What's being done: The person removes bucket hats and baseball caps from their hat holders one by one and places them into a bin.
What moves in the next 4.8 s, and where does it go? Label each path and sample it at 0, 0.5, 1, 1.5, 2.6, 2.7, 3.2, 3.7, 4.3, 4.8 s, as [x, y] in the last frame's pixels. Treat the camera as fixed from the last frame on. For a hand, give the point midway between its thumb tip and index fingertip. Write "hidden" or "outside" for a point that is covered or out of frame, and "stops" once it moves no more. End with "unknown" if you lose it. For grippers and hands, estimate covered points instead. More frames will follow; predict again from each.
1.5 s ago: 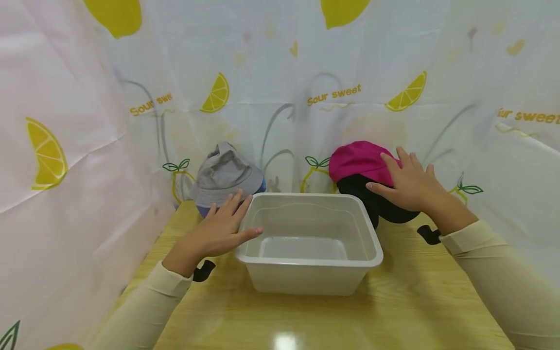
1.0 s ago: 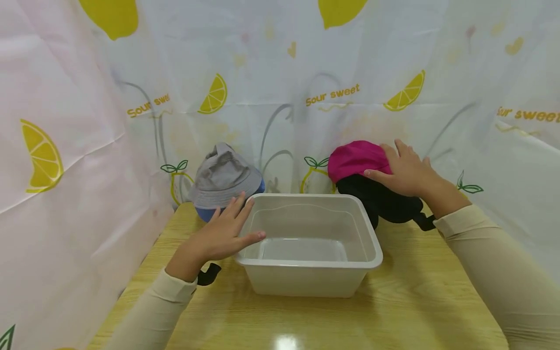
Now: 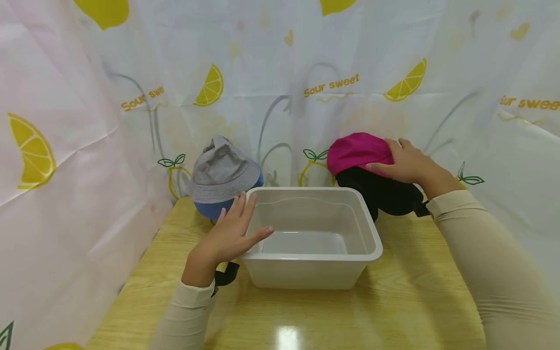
magenta baseball cap: [361, 153] [361, 153] [361, 153] [354, 152] [353, 154] [352, 153] [351, 151] [349, 151] [348, 152] [354, 136]
right hand: [373, 151] [363, 151] [353, 151] [351, 147] [351, 149] [352, 148] [357, 144] [353, 139] [350, 144] [361, 125]

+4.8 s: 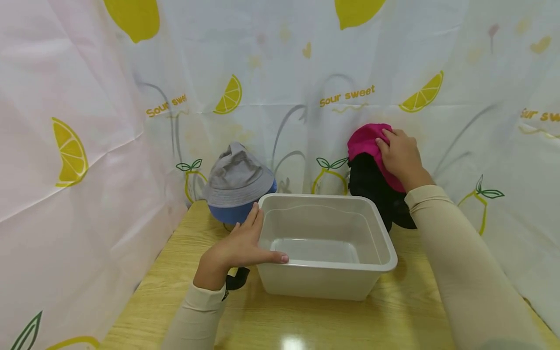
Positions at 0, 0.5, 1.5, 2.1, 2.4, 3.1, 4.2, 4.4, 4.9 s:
magenta baseball cap: [369, 145] [375, 133] [352, 141] [335, 164] [324, 179] [313, 213] [305, 238] [303, 240] [305, 246]
right hand: [376, 134] [383, 118] [357, 123] [338, 149] [326, 165] [307, 199] [294, 228] [294, 232] [293, 243]

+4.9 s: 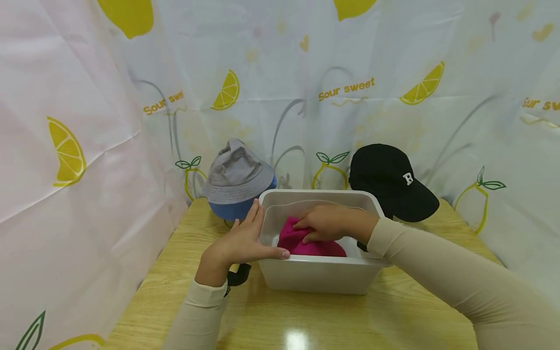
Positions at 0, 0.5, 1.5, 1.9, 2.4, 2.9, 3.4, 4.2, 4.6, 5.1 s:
right hand: [293, 239] [294, 248] [291, 247] [292, 228] [300, 212] [309, 199] [325, 178] [343, 165] [353, 159] [361, 157]

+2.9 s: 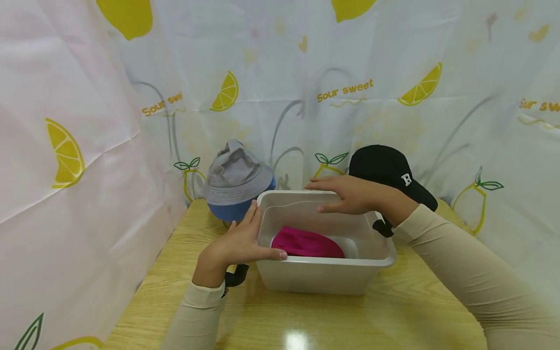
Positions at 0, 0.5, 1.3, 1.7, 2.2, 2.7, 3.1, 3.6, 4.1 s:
black baseball cap with white letter: [389, 173] [389, 173] [389, 173] [389, 173] [389, 173] [389, 173] [389, 173] [389, 173] [378, 183]
right hand: [307, 200] [323, 179] [341, 166] [351, 159] [360, 158] [364, 156] [369, 156] stops

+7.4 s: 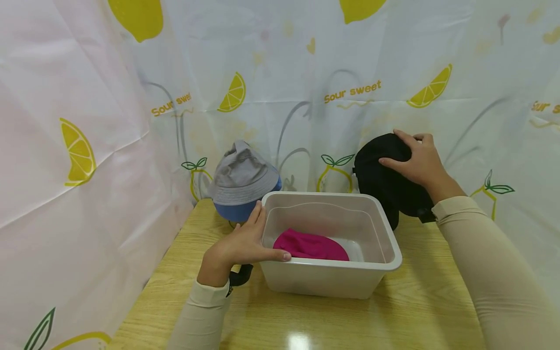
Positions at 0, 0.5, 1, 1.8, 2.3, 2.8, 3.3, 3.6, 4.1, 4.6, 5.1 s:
black baseball cap with white letter: [390, 174] [390, 170] [392, 163] [394, 149] [385, 151] [374, 157] [365, 165] [357, 171] [348, 179] [340, 189] [331, 199]
right hand: [385, 144] [385, 140] [387, 132] [393, 112] [379, 117] [366, 125] [354, 135] [346, 142] [335, 152] [327, 164] [317, 176]

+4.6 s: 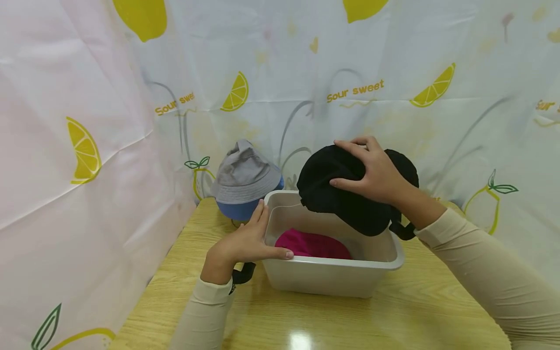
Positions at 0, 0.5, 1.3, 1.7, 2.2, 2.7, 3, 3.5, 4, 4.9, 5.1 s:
black baseball cap with white letter: [342, 189] [334, 198] [328, 217] [321, 223] [306, 230] [306, 234] [307, 238] [305, 242] stops
right hand: [330, 164] [320, 175] [311, 197] [307, 205] [301, 214] [300, 221] [300, 230] [294, 239] [292, 244] [292, 250] [292, 250]

